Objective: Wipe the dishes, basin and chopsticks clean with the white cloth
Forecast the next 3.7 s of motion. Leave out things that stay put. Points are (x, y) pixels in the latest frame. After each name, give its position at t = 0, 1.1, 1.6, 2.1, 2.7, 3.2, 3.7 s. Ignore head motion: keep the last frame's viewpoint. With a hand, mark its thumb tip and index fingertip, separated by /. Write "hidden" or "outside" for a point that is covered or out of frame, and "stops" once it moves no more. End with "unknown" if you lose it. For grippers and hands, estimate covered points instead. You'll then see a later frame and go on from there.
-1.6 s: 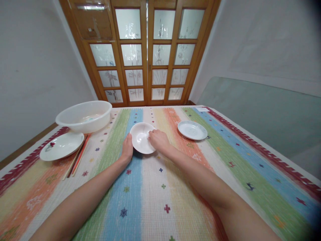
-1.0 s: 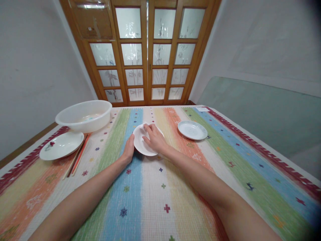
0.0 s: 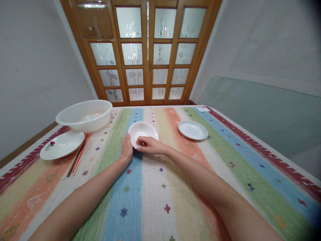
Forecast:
white cloth: (137, 146) (141, 132) (144, 138) (138, 143) (143, 136) (141, 147) (141, 133)
right hand: (138, 149)/(139, 147) (141, 142)/(137, 137) (144, 139)/(145, 139) (140, 145)/(135, 143) (146, 137)/(145, 137) (141, 145)/(142, 147) (142, 140)/(139, 138)

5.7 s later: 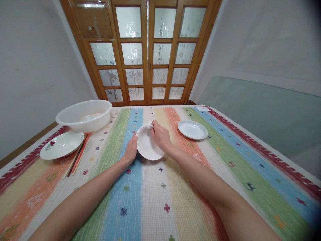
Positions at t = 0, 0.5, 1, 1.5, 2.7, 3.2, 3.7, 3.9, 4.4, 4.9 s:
small white bowl: (150, 142) (153, 143) (153, 143) hidden (149, 140) (153, 142) (149, 139) (145, 137) (145, 137) (150, 140)
white cloth: (151, 127) (146, 127) (140, 137) (140, 145) (153, 126) (142, 132) (138, 144) (146, 147) (150, 136) (146, 130)
right hand: (153, 129)/(152, 126) (149, 131)/(146, 125) (143, 137)/(138, 134) (142, 146)/(138, 147) (156, 127)/(155, 124) (144, 134)/(142, 130) (141, 146)/(138, 146) (147, 148)/(146, 150) (154, 136)/(152, 136) (150, 133)/(148, 130)

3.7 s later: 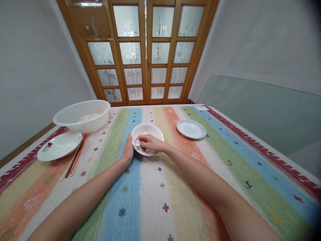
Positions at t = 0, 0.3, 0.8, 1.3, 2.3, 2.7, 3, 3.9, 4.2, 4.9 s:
white cloth: (137, 144) (145, 146) (149, 136) (145, 129) (150, 137) (148, 129) (143, 129) (139, 145) (146, 145) (143, 136)
right hand: (140, 146)/(137, 146) (146, 148)/(145, 149) (152, 136)/(151, 135) (149, 132)/(147, 129) (153, 137)/(152, 137) (151, 130)/(149, 128) (147, 133)/(143, 128) (142, 149)/(138, 146) (147, 147)/(146, 145) (145, 139)/(143, 135)

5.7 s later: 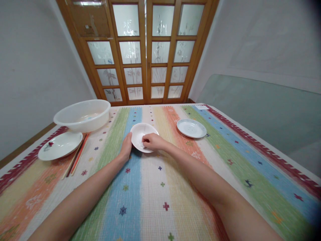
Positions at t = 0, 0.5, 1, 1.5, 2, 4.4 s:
white cloth: (144, 143) (142, 135) (139, 144) (144, 138) (140, 142) (146, 140)
right hand: (144, 144)/(144, 145) (145, 139)/(144, 136) (140, 145)/(138, 145) (145, 138)/(147, 139) (141, 144)/(141, 145) (150, 140)/(151, 142)

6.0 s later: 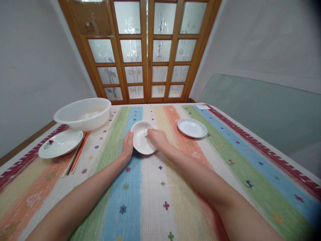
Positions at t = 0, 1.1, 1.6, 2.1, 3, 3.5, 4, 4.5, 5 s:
small white bowl: (144, 137) (142, 132) (147, 137) (146, 129) (140, 129) (136, 129) (129, 125) (136, 128) (139, 129)
white cloth: (146, 133) (158, 120) hidden hidden (147, 116) (142, 126) (140, 128) (151, 117) (135, 133)
left hand: (133, 132)/(137, 132) (127, 132)/(133, 131) (137, 137)/(143, 137) (129, 128)/(138, 127) (132, 127)/(136, 128) (128, 127)/(130, 126) (117, 121)/(119, 116) (123, 122)/(125, 121) (131, 126)/(132, 126)
right hand: (149, 136)/(149, 135) (160, 122)/(157, 122) unknown

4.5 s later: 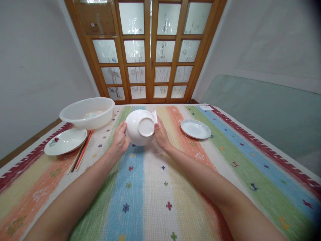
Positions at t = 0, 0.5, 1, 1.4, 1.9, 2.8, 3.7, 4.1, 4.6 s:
small white bowl: (140, 127) (142, 129) (134, 124) (134, 123) (135, 125) (137, 130) (137, 131) stops
white cloth: (155, 116) (138, 133) (135, 131) (139, 131) (149, 126) (137, 138) (145, 128) (143, 134) (148, 128)
left hand: (127, 121)/(129, 121) (135, 126)/(135, 125) (122, 121)/(125, 115) (120, 120)/(124, 114) (121, 120)/(124, 117) (127, 124)/(128, 123) stops
right hand: (156, 125)/(155, 114) (138, 141)/(136, 125) (133, 148)/(134, 129) (135, 145)/(140, 127) (145, 134)/(152, 119) (144, 140)/(135, 133) (147, 132)/(145, 126) (147, 135)/(143, 133) (151, 130)/(148, 128)

